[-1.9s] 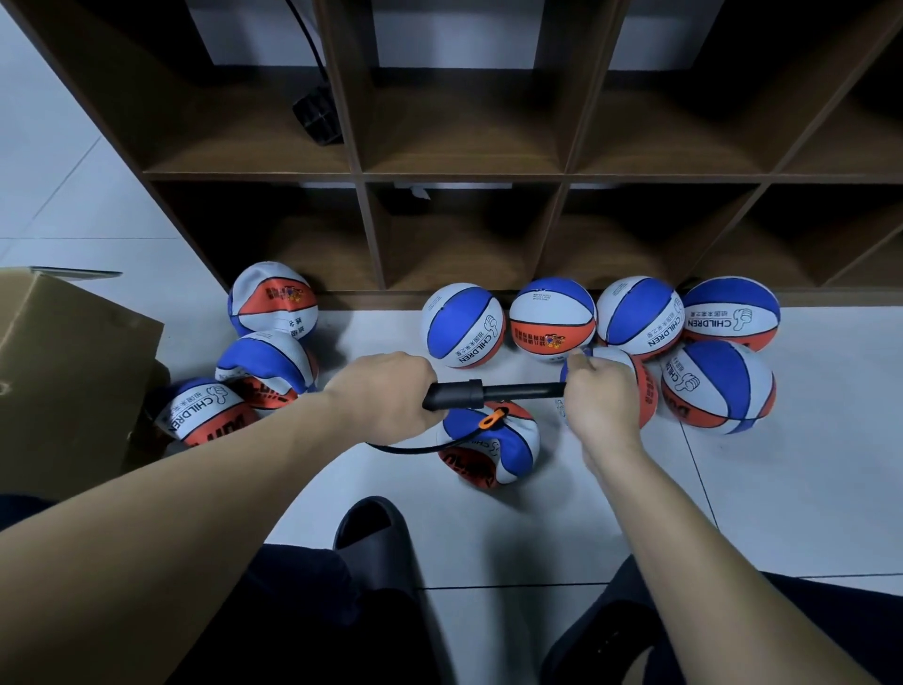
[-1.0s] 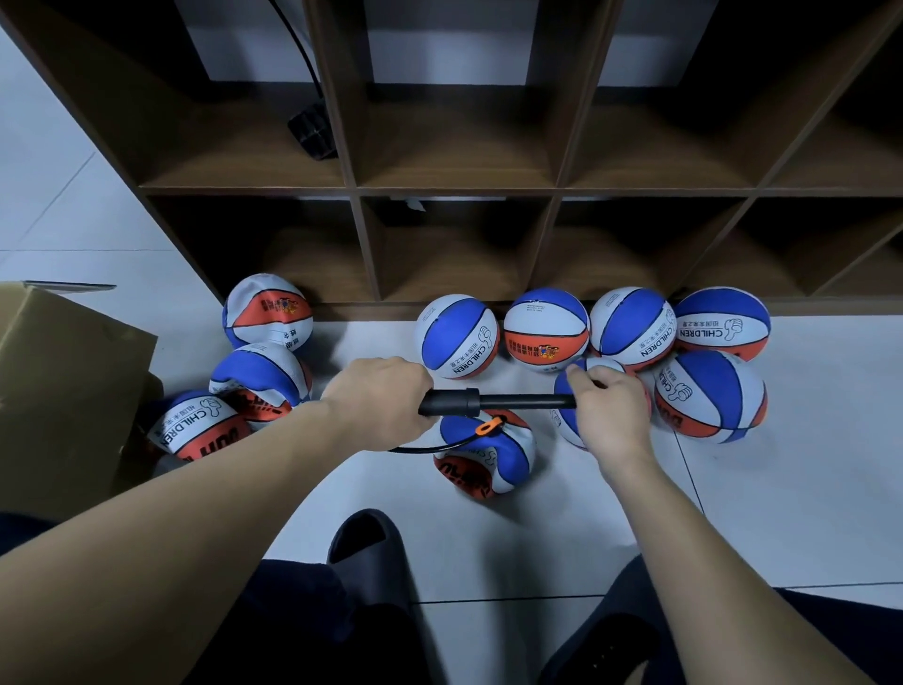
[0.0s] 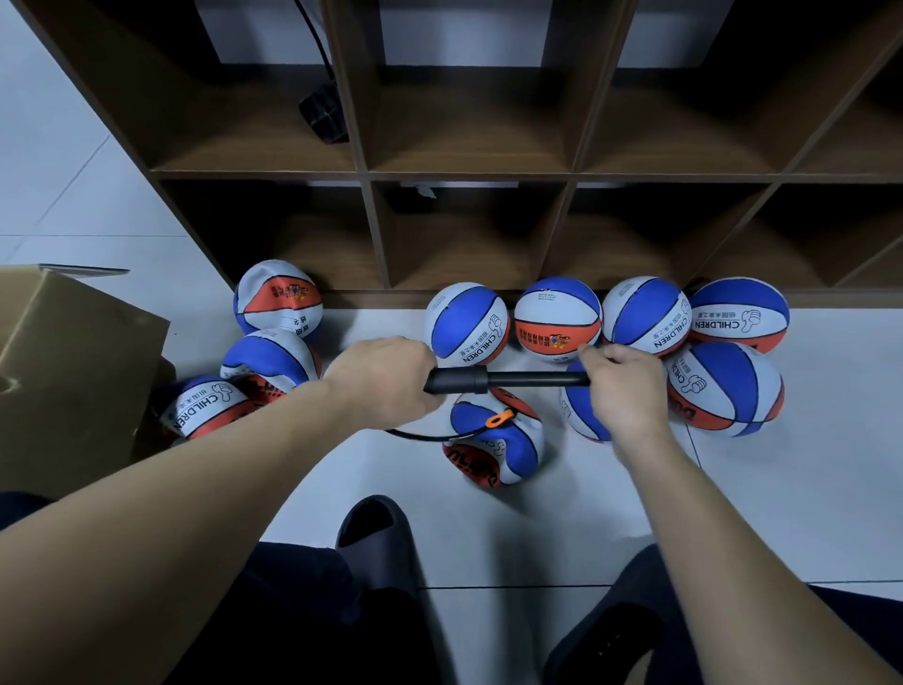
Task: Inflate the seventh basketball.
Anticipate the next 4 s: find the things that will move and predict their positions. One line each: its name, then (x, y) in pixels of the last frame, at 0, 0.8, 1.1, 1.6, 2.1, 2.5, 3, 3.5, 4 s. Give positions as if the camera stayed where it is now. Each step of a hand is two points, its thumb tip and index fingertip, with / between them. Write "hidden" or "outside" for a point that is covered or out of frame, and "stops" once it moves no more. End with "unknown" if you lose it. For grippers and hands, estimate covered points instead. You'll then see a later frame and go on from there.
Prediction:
black hand pump with hose: (463, 380) (469, 398) (468, 383) (460, 389) (468, 395) (461, 378) (471, 399) (463, 374) (469, 388)
left hand: (443, 383)/(416, 387) (452, 398)/(432, 402) (447, 385)/(424, 391) (431, 389)/(419, 393) (445, 402)/(431, 406) (427, 382)/(415, 385) (448, 398)/(435, 402) (432, 374)/(414, 380) (443, 388)/(430, 393)
right hand: (584, 348)/(594, 380) (514, 368)/(523, 400) (559, 344)/(573, 383) (548, 366)/(551, 397) (521, 360)/(531, 394) (582, 350)/(593, 383) (515, 370)/(524, 397) (580, 347)/(590, 376) (522, 361)/(524, 390)

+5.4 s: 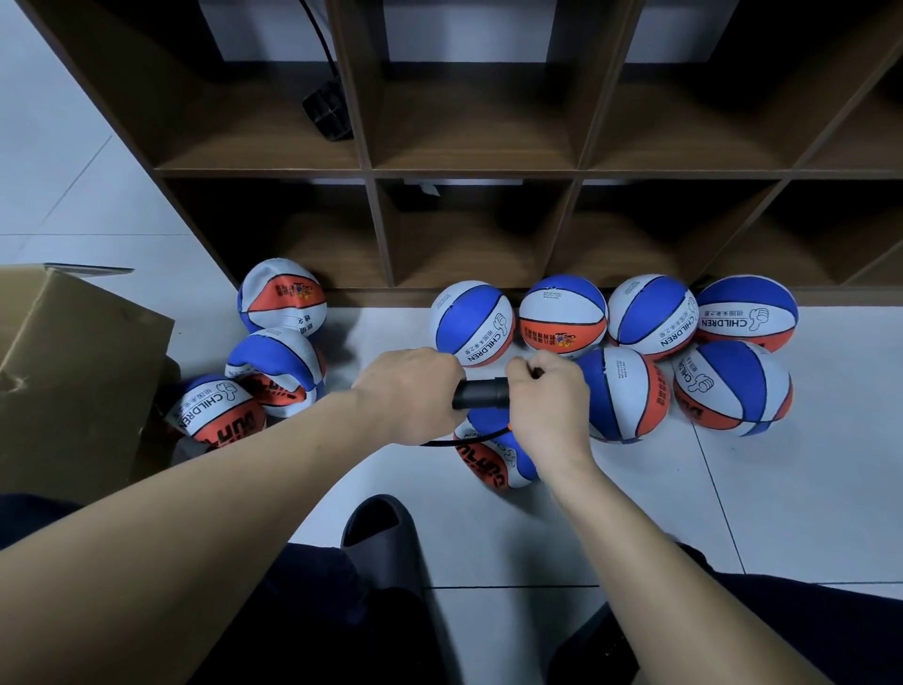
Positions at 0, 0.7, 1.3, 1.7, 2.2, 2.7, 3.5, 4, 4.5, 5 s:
black hand pump with hose: (474, 394) (469, 388) (479, 388) (468, 378) (476, 393) (466, 375) (477, 396) (468, 387) (477, 397) (461, 378)
left hand: (458, 397)/(439, 404) (446, 387)/(427, 394) (468, 396)/(444, 398) (449, 377)/(424, 383) (462, 393)/(439, 399) (443, 376)/(420, 382) (465, 399)/(442, 404) (448, 386)/(426, 391) (463, 400)/(441, 404) (440, 386)/(418, 388)
right hand: (517, 359)/(525, 392) (551, 366)/(560, 389) (533, 355)/(549, 383) (569, 356)/(584, 382) (520, 358)/(523, 389) (591, 340)/(600, 372) (517, 358)/(520, 389) (574, 358)/(583, 388) (520, 359)/(525, 393) (577, 345)/(591, 383)

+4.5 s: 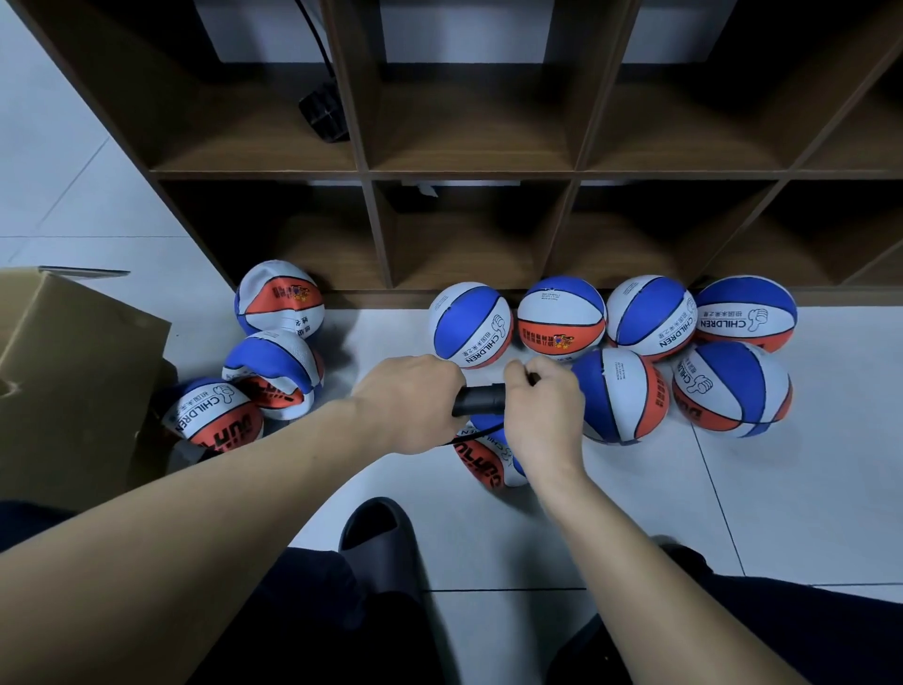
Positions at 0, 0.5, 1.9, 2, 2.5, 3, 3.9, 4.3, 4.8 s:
black hand pump with hose: (474, 400) (459, 381) (471, 391) (468, 395) (477, 404) (463, 387) (472, 394) (460, 393) (472, 402)
left hand: (461, 403)/(438, 407) (438, 389)/(416, 391) (453, 391)/(428, 396) (453, 394)/(427, 401) (465, 409)/(441, 412) (445, 389)/(421, 394) (459, 400)/(433, 402) (446, 393)/(420, 399) (462, 406)/(438, 413)
right hand: (517, 361)/(522, 396) (575, 348)/(590, 386) (570, 357)/(582, 390) (558, 363)/(564, 394) (515, 364)/(518, 399) (570, 354)/(580, 388) (546, 359)/(558, 389) (561, 368)/(566, 393) (517, 364)/(520, 394)

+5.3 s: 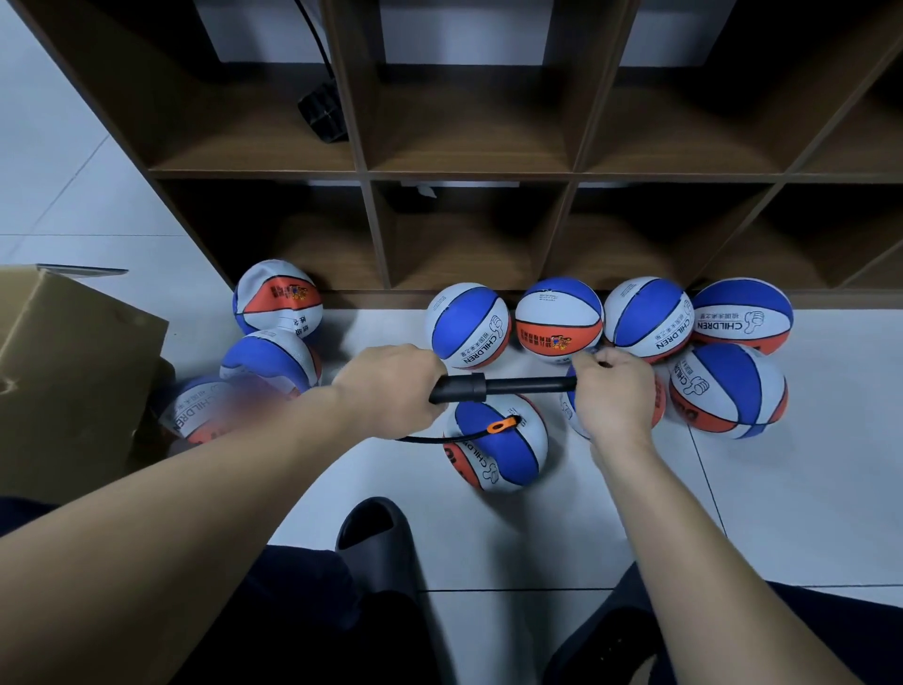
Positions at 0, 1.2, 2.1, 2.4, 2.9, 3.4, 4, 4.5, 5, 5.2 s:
left hand: (443, 390)/(425, 395) (436, 383)/(424, 388) (447, 387)/(435, 391) (438, 385)/(420, 392) (457, 401)/(433, 406) (447, 399)/(415, 397) (457, 406)/(428, 410) (453, 400)/(423, 402) (452, 397)/(425, 402) (458, 402)/(429, 407)
right hand: (579, 356)/(587, 385) (579, 350)/(579, 385) (562, 344)/(569, 379) (566, 358)/(570, 390) (512, 364)/(514, 398) (574, 362)/(586, 386) (512, 370)/(519, 401) (547, 364)/(559, 389) (541, 367)/(550, 393) (515, 369)/(522, 399)

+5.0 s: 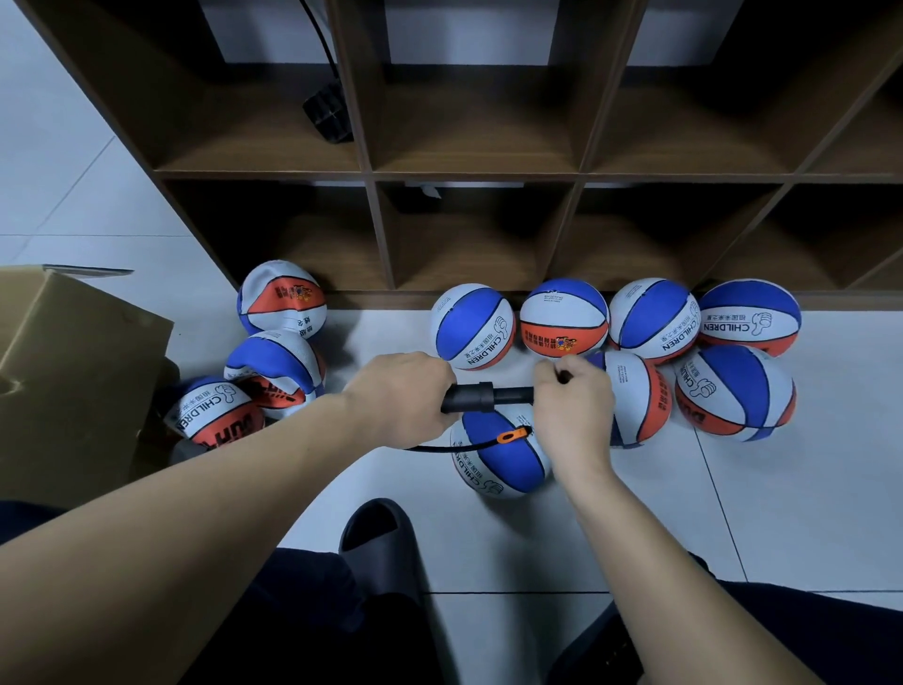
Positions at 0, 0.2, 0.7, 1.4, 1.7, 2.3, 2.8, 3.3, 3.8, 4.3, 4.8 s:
left hand: (457, 399)/(430, 404) (463, 404)/(434, 409) (449, 394)/(425, 396) (466, 406)/(436, 412) (471, 411)/(440, 413) (459, 400)/(426, 404) (481, 415)/(446, 417) (455, 397)/(431, 401) (472, 406)/(441, 413) (444, 387)/(422, 392) (464, 401)/(435, 406)
right hand: (546, 370)/(556, 396) (520, 371)/(528, 401) (572, 357)/(580, 385) (520, 367)/(526, 402) (519, 367)/(531, 399) (553, 365)/(558, 393) (517, 365)/(525, 393) (575, 359)/(585, 389) (518, 363)/(521, 397) (590, 345)/(602, 382) (527, 367)/(531, 398)

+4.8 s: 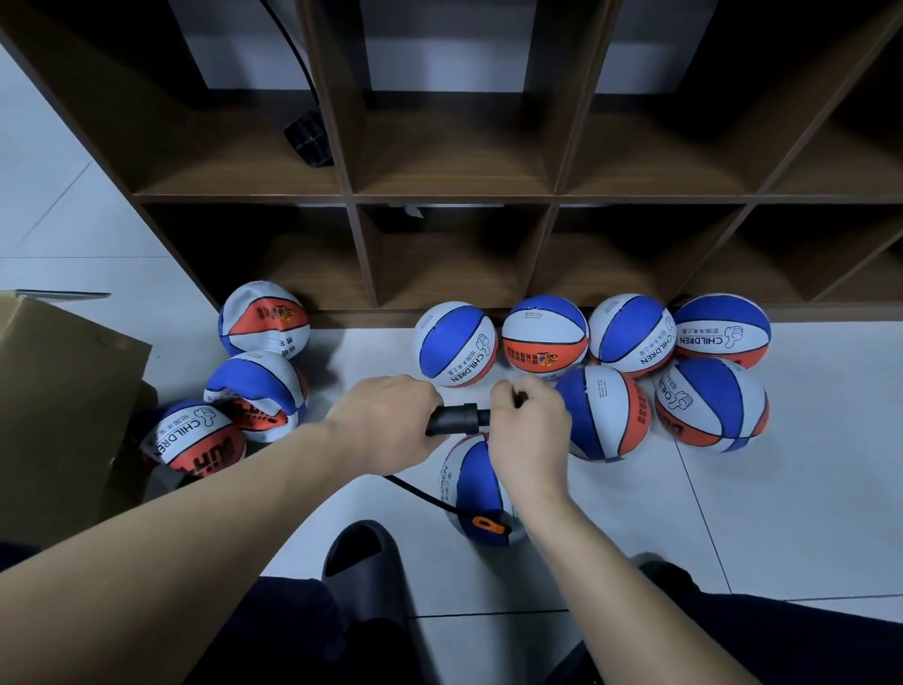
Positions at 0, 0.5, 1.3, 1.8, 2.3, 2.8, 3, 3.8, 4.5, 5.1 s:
black hand pump with hose: (453, 419) (450, 410) (458, 413) (443, 390) (456, 408) (461, 407) (444, 393) (459, 414) (452, 403) (463, 408)
left hand: (446, 420)/(416, 426) (440, 416)/(418, 418) (459, 418)/(429, 420) (425, 392)/(406, 399) (447, 409)/(420, 413) (449, 412)/(427, 414) (428, 398)/(406, 402) (453, 417)/(428, 419) (443, 407)/(416, 410) (456, 420)/(431, 414)
right hand: (507, 385)/(510, 416) (521, 372)/(532, 405) (502, 375)/(497, 405) (565, 355)/(571, 386) (520, 374)/(521, 404) (508, 368)/(509, 400) (566, 357)/(574, 386) (496, 378)/(498, 410) (536, 376)/(544, 405) (518, 375)/(528, 408)

